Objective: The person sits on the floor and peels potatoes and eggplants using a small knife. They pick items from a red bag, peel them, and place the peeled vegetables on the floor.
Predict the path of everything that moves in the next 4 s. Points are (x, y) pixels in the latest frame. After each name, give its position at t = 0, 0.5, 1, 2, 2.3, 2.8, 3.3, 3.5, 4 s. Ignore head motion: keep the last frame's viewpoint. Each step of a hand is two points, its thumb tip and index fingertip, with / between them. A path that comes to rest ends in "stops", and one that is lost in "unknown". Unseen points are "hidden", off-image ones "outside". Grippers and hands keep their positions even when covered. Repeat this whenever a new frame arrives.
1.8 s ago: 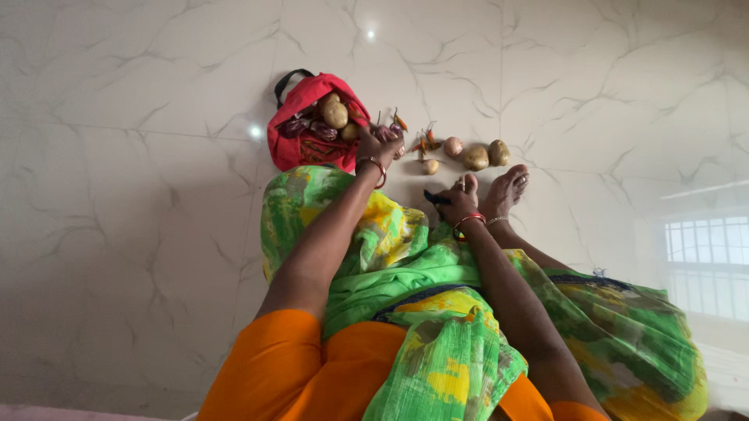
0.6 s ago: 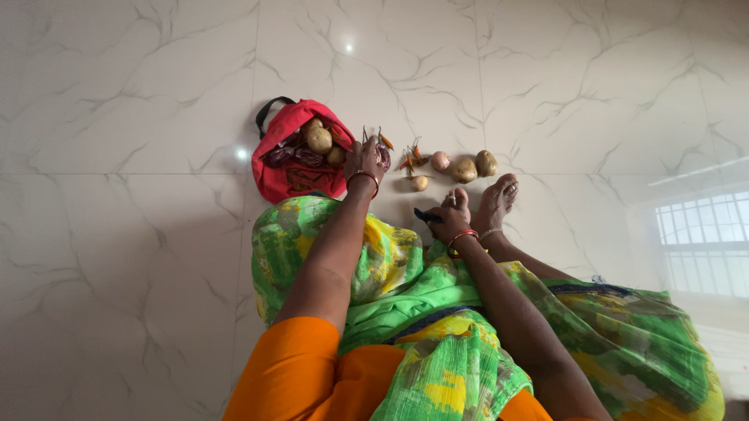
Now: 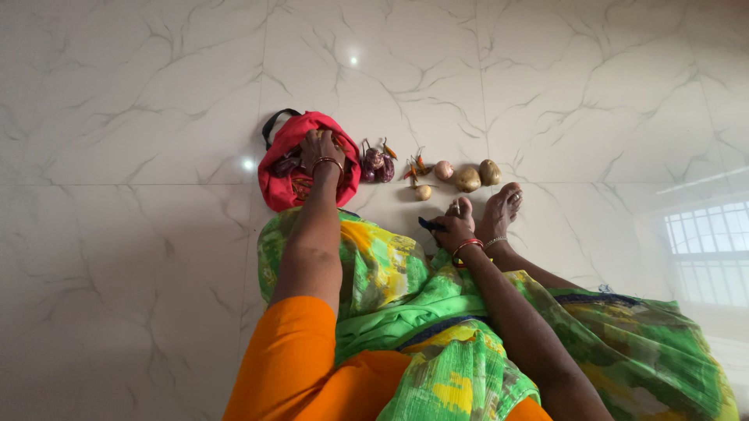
dark blue cloth: (432, 225) (432, 224) (431, 225) (430, 223) (429, 221) (426, 223) (442, 192) (433, 190) (444, 194)
handful of chili peppers: hidden hidden hidden hidden hidden (317, 134) (396, 177) (407, 187) (408, 196)
left hand: (336, 147)/(328, 134) (330, 149)/(306, 141) (336, 159)/(309, 165) (339, 172)/(324, 173) (335, 173)/(324, 174) (326, 137)/(322, 136) (394, 175)/(395, 173) (406, 185)/(405, 184) (415, 195)/(417, 198)
right hand: (431, 232)/(427, 224) (432, 233)/(428, 225) (436, 233)/(431, 222) (433, 230)/(432, 219) (429, 229)/(428, 220) (426, 231)/(427, 221) (441, 194)/(439, 188) (434, 191)/(429, 185) (437, 199)/(439, 193)

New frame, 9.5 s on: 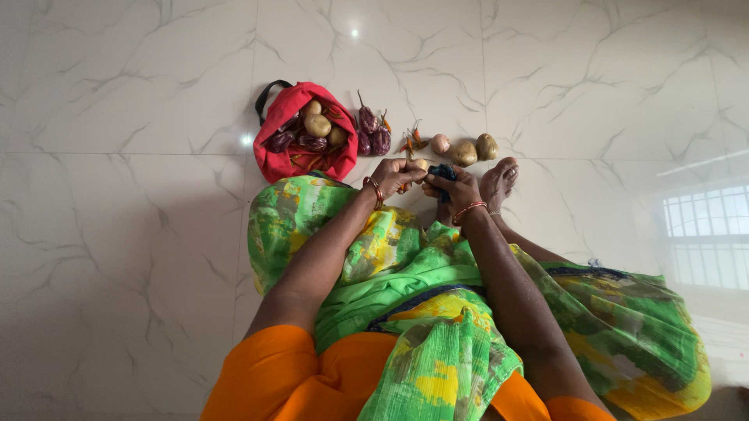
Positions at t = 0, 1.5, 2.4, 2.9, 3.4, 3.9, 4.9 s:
dark blue cloth: (441, 175) (447, 180) (431, 191) stops
handful of chili peppers: (414, 177) (402, 146) (414, 189) (414, 175) stops
left hand: (422, 173)/(421, 172) (404, 132)/(405, 133) (416, 188)/(418, 185) (417, 167)/(414, 170) (422, 175)/(418, 179) (421, 165)/(418, 169) (426, 172)/(424, 173)
right hand: (432, 176)/(434, 172) (437, 184)/(442, 180) (428, 198)/(428, 192) (420, 187)/(426, 195) (420, 188)/(420, 194) stops

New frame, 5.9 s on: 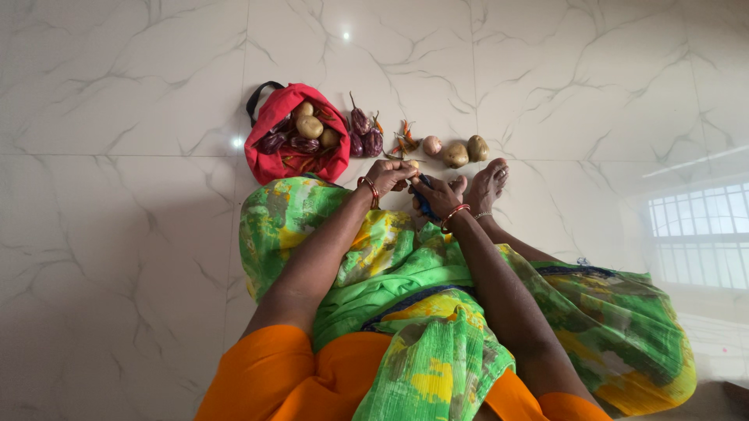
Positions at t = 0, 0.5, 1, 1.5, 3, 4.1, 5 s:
dark blue cloth: (423, 191) (425, 194) (422, 203) (418, 202) (430, 186) (400, 162) (415, 157)
handful of chili peppers: (410, 174) (398, 148) stops
large brown potato: (309, 126) (309, 126) (309, 126) (309, 126) (325, 131) (401, 172) (413, 178)
left hand: (413, 168)/(415, 172) (396, 149)/(393, 142) (331, 117)/(326, 111) (304, 136)/(296, 135) (331, 119)/(323, 130) (393, 164)/(407, 161) (404, 171)/(414, 170)
right hand: (415, 179)/(412, 192) (414, 186)/(414, 199) (410, 203)/(414, 206) (412, 206)/(414, 205) (424, 191)/(427, 186) (412, 182)/(407, 163) (423, 166)/(420, 151)

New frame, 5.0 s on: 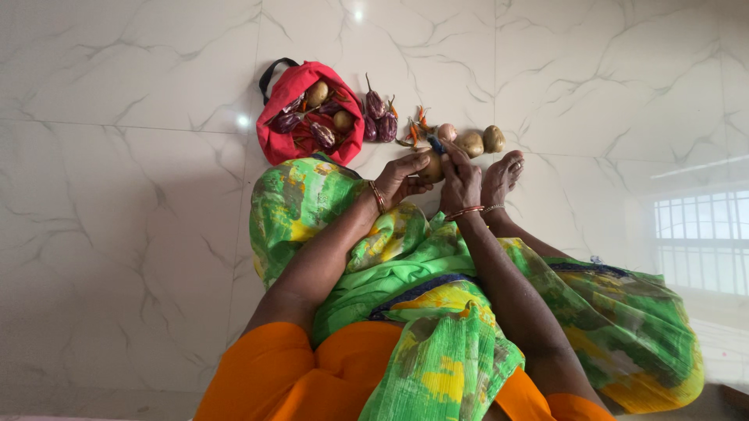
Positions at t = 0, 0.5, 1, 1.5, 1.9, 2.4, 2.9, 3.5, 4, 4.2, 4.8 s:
dark blue cloth: (435, 145) (429, 145) (421, 147) (425, 147) (432, 150) (434, 148) (426, 146) (420, 148) (429, 147) (416, 153) (424, 150)
large brown potato: (431, 166) (427, 166) (423, 164) (424, 165) (430, 171) (430, 171) (418, 155) (420, 160) (425, 163) stops
left hand: (422, 158)/(432, 158) (420, 157)/(427, 161) (415, 154)/(425, 159) (421, 157)/(427, 160) (424, 162)/(429, 168) (426, 164)/(430, 168) (407, 149)/(414, 151) (411, 153)/(421, 153) (416, 157)/(425, 159) (408, 148)/(419, 150) (420, 158)/(427, 155)
right hand: (443, 154)/(441, 138) (438, 161)/(437, 146) (431, 165)/(427, 148) (434, 162)/(432, 147) (440, 156)/(436, 144) (444, 158)/(440, 150) (433, 166)/(434, 147) (432, 170)/(429, 148) (441, 161)/(438, 145) (432, 175)/(422, 154) (438, 172)/(431, 152)

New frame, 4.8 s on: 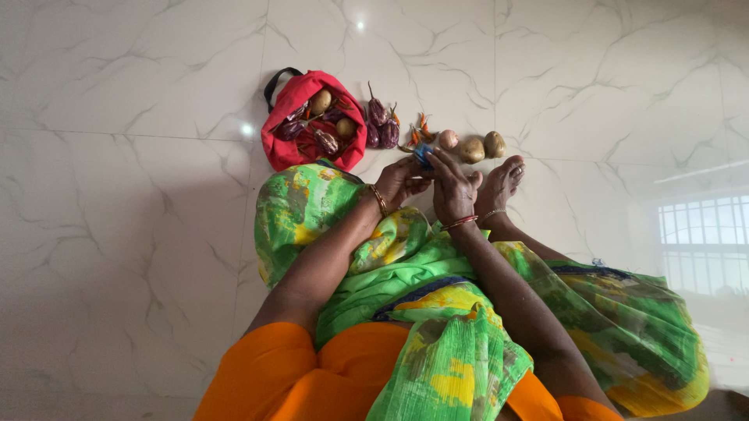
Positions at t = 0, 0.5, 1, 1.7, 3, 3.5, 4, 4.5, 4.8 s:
dark blue cloth: (424, 153) (428, 154) (442, 151) (438, 146) (434, 149) (430, 149) (422, 150) (415, 158) (440, 152)
right hand: (438, 175)/(431, 155) (442, 171)/(434, 155) (451, 163)/(445, 147) (445, 165)/(446, 146) (445, 161)/(439, 146) (443, 162)/(438, 147) (438, 167)/(429, 151) (432, 176)/(421, 160) (446, 160)/(443, 146)

